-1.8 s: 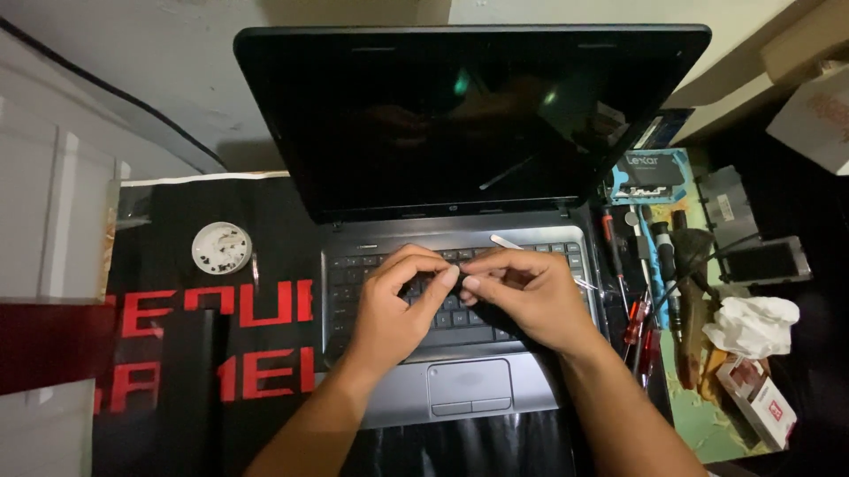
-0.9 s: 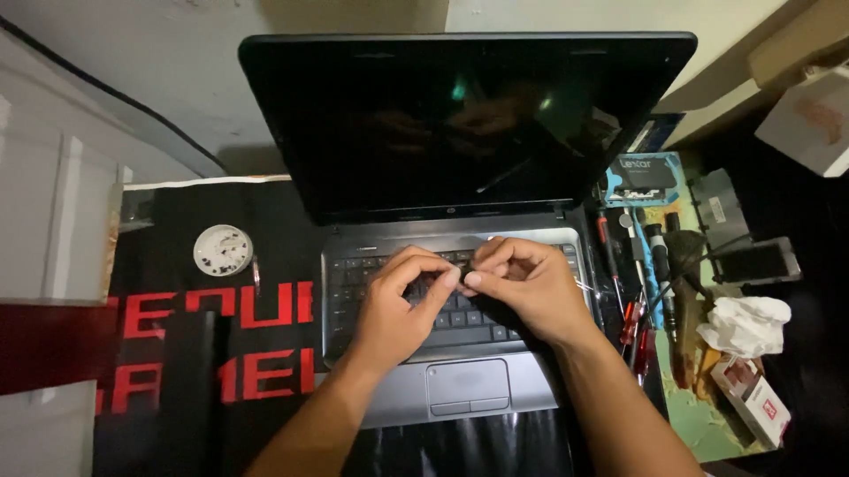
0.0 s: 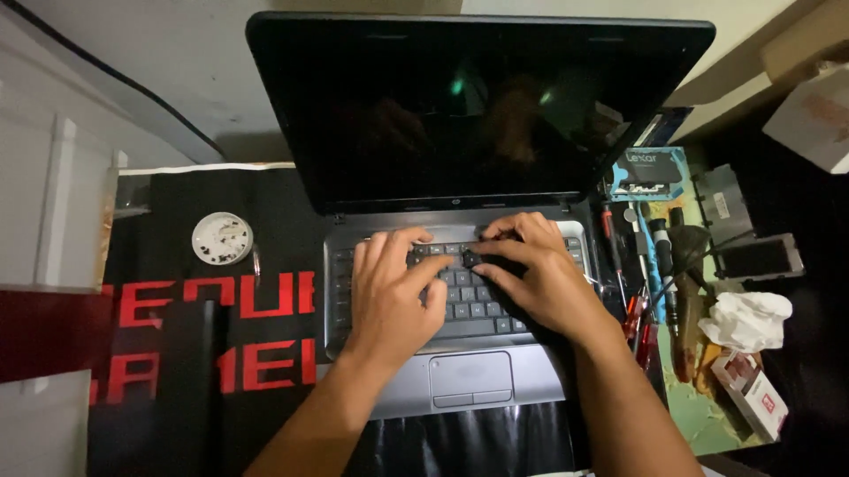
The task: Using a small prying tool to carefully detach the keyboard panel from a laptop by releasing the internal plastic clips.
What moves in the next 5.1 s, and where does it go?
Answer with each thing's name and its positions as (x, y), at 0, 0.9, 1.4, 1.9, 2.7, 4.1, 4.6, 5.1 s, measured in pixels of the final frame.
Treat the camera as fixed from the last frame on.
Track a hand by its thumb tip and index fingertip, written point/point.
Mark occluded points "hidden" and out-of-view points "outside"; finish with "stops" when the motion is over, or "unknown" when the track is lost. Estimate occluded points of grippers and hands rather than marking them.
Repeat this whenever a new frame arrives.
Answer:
small black keycap: (471, 258) (475, 269) (464, 275) hidden hidden hidden hidden hidden
left hand: (427, 269)/(449, 263) (435, 276)/(455, 272) (434, 273)/(450, 270) (434, 274)/(448, 270) (435, 273)/(449, 267) (443, 287)/(463, 260) (448, 291)/(473, 258) (448, 290)/(471, 254)
right hand: (480, 269)/(477, 253) (487, 281)/(480, 275) (471, 300)/(474, 299) (460, 301)/(464, 300) (462, 296)/(465, 295) (534, 341)/(530, 338) (527, 363)/(526, 361) (533, 362)/(532, 362)

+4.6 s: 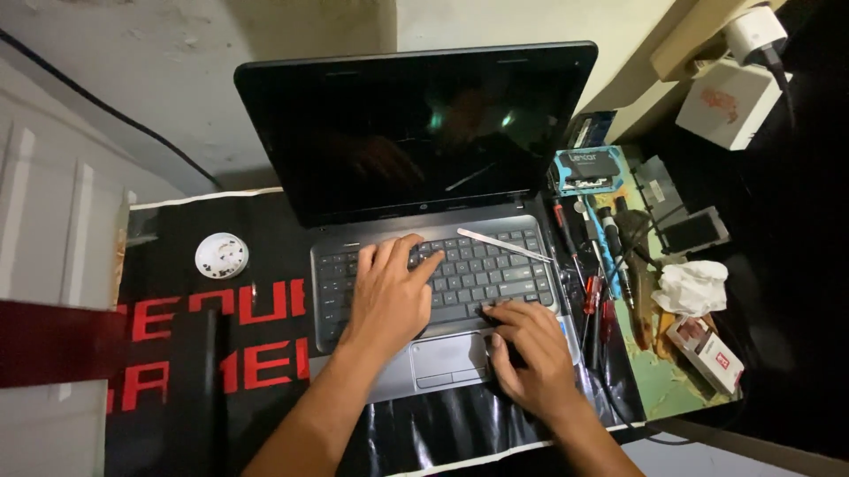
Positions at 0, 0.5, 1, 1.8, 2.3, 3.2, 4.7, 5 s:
flat silver metal pry tool: (504, 245) (504, 245) (504, 245) (504, 245) (494, 242) (582, 276) hidden hidden
red and black precision screwdriver: (566, 236) (566, 236) (566, 236) (566, 236) (566, 236) (566, 236) (563, 194) (540, 211)
left hand: (421, 283)/(440, 252) (420, 280)/(436, 247) (427, 287)/(441, 255) (329, 251)/(351, 236) (333, 253)/(353, 246) (359, 259)/(375, 256) (364, 253)/(374, 257) (364, 252)/(375, 255)
right hand: (492, 336)/(492, 335) (496, 333)/(496, 334) (501, 332)/(498, 334) (482, 319)/(475, 297) (510, 261)/(508, 244) (584, 274)/(585, 262) (555, 194)/(567, 181) (523, 216)/(528, 203)

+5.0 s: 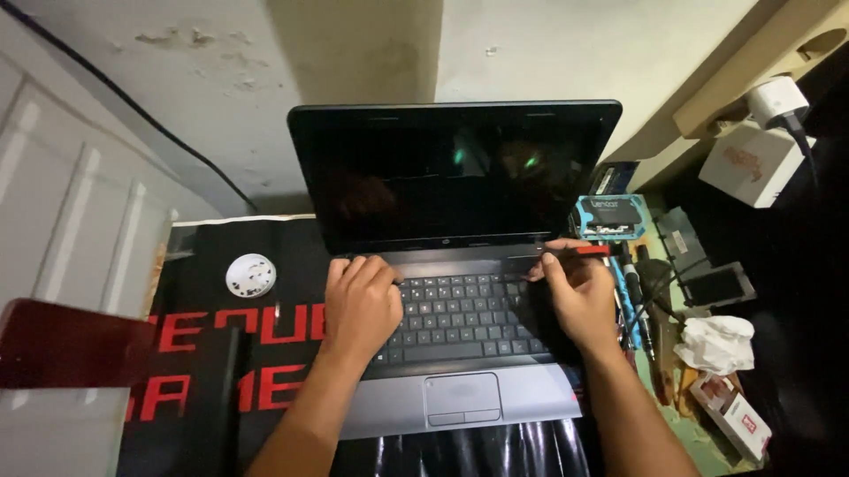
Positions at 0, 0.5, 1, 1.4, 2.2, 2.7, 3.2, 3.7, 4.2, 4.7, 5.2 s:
red and black precision screwdriver: (562, 253) (545, 264) (530, 294) (521, 289) (533, 278) (529, 277) (513, 260) (492, 278) (506, 276) (503, 294) (498, 295)
left hand: (387, 281)/(398, 285) (386, 280)/(401, 283) (388, 278)/(399, 282) (393, 283)/(401, 285) (394, 272)/(402, 276) (395, 265)/(396, 278) (395, 273)/(403, 283) (398, 271)/(402, 285) (412, 274)/(415, 284) (417, 280)/(424, 282) (419, 279)/(424, 282)
right hand: (545, 256)/(550, 244) (510, 274)/(517, 261) (493, 284)/(497, 277) (487, 290)/(486, 274) (495, 270)/(496, 266) (485, 273)/(487, 264) (475, 267)/(483, 253) (463, 283)/(470, 271) (473, 278)/(478, 270) (465, 291)/(468, 284) (462, 289)/(469, 287)

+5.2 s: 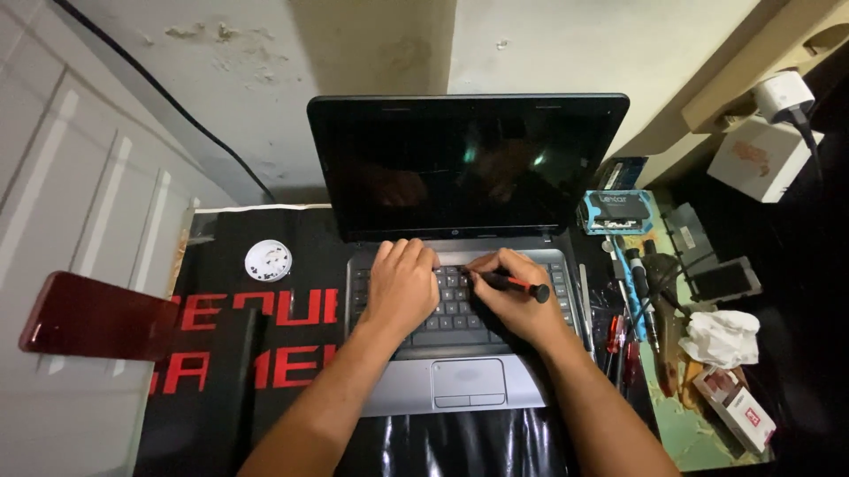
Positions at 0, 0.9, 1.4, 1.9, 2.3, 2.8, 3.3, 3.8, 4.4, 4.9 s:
red and black precision screwdriver: (504, 282) (503, 242) (503, 272) (499, 275) (495, 261) (509, 251) (654, 237) (577, 269) (610, 264) (604, 268)
left hand: (428, 268)/(433, 270) (433, 268)/(440, 271) (433, 267)/(442, 268) (434, 265)/(441, 268) (436, 267)/(441, 270) (434, 269)/(443, 269) (438, 280)/(458, 270) (443, 291)/(466, 271) stops
right hand: (470, 276)/(477, 275) (479, 258)/(496, 238) (473, 274)/(480, 270) (468, 275)/(478, 273) (470, 271)/(481, 261) (479, 256)/(491, 250) (577, 231)/(594, 230) (532, 266)/(538, 260) (570, 266)/(577, 262) (561, 268)/(568, 265)

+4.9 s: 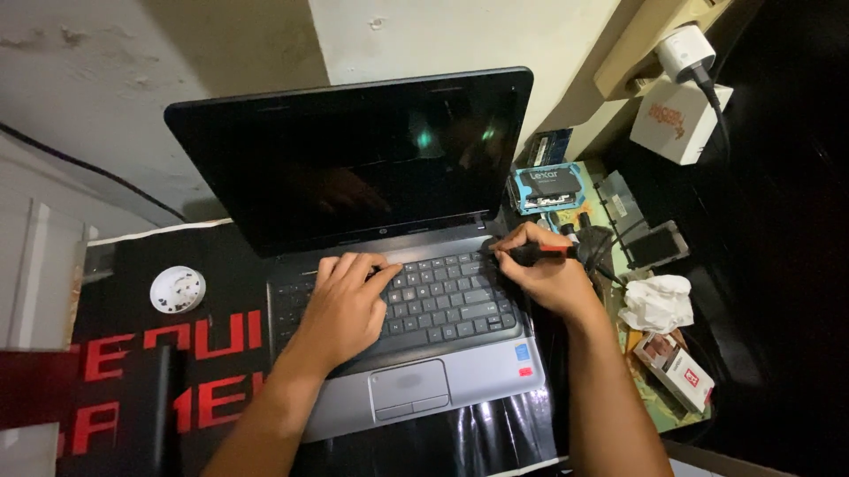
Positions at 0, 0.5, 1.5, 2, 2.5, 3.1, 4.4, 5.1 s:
red and black precision screwdriver: (535, 252) (535, 262) (535, 270) (534, 243) (535, 263) (534, 230) (536, 272) (526, 222)
left hand: (373, 295)/(398, 272) (372, 294)/(397, 272) (449, 273)/(453, 260) (451, 267)/(454, 262) (449, 268)/(457, 263) (451, 259)/(456, 259) (457, 263)/(458, 266) (445, 262)/(451, 259)
right hand: (492, 257)/(499, 253) (494, 263)/(500, 260) (496, 269)/(506, 268) (494, 255)/(501, 245) (497, 261)/(503, 259) (497, 248)/(516, 227) (497, 266)/(503, 264) (494, 245)/(509, 220)

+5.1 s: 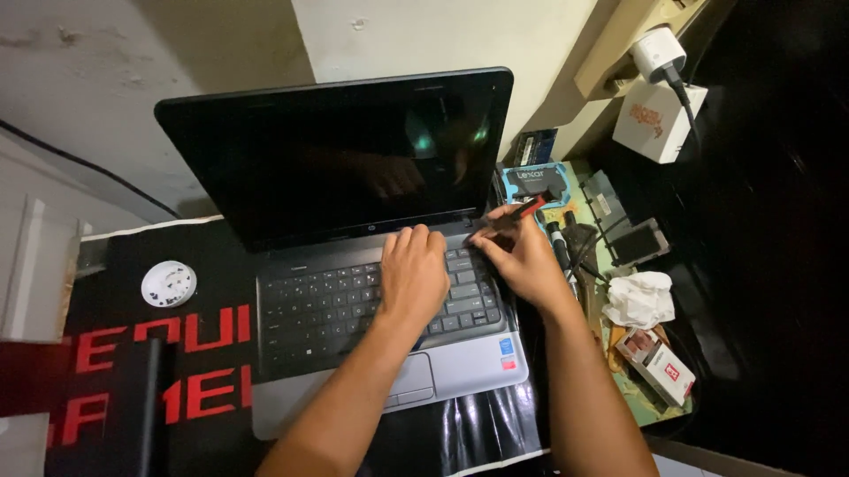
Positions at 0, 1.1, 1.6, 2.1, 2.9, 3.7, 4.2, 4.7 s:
red and black precision screwdriver: (509, 217) (527, 225) (531, 220) (528, 225) (537, 217) (545, 222) (531, 229) (512, 256)
left hand: (432, 257)/(437, 254) (431, 260)/(437, 257) (432, 251)/(440, 254) (431, 250)/(440, 253) (498, 318)/(498, 293) (500, 313)/(503, 290) (444, 269)/(450, 258) (433, 264)/(438, 255)
right hand: (478, 240)/(493, 216) (499, 253)/(502, 241) (500, 245)/(504, 233) (496, 240)/(497, 228) (509, 229)/(507, 220) (513, 226)/(513, 218) (493, 238)/(497, 227) (480, 255)/(483, 249)

